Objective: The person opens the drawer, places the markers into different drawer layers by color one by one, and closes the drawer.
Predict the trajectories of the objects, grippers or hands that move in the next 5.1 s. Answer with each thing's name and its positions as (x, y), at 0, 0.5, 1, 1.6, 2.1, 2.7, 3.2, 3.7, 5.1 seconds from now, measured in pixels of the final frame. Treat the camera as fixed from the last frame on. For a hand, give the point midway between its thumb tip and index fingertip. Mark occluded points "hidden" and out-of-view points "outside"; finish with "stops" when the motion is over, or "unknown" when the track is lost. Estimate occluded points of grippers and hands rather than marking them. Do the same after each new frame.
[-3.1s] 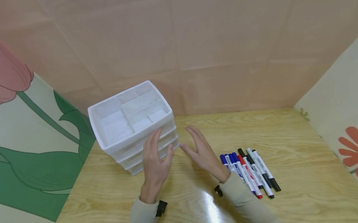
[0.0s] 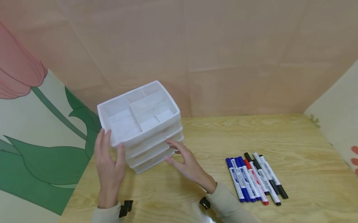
left hand: (122, 138) (124, 130) (121, 127) (123, 129) (119, 128) stops
right hand: (173, 149) (169, 151) (168, 149) (166, 147) (165, 147) (164, 145) (163, 143) (160, 141) (162, 145)

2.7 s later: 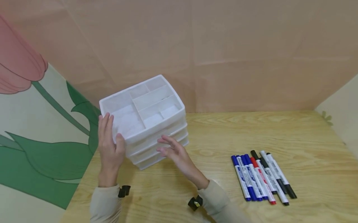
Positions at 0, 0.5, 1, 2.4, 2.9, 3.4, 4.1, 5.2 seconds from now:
translucent plastic drawer: (154, 136) (154, 136) (154, 136) (155, 139) (155, 141) (156, 143) (157, 144) (159, 149)
right hand: (168, 143) (166, 140) (164, 139) (166, 142) (167, 144) (169, 147) (170, 149) (173, 158)

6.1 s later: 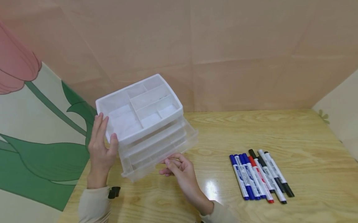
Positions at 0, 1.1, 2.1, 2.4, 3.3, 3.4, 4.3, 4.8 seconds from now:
right hand: (172, 160) (180, 163) (201, 166) (204, 167) (217, 170) (220, 170) (236, 173) (242, 176)

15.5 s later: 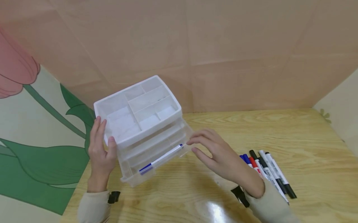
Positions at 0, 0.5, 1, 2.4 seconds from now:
right hand: (197, 148) (205, 157) (211, 160) (230, 174)

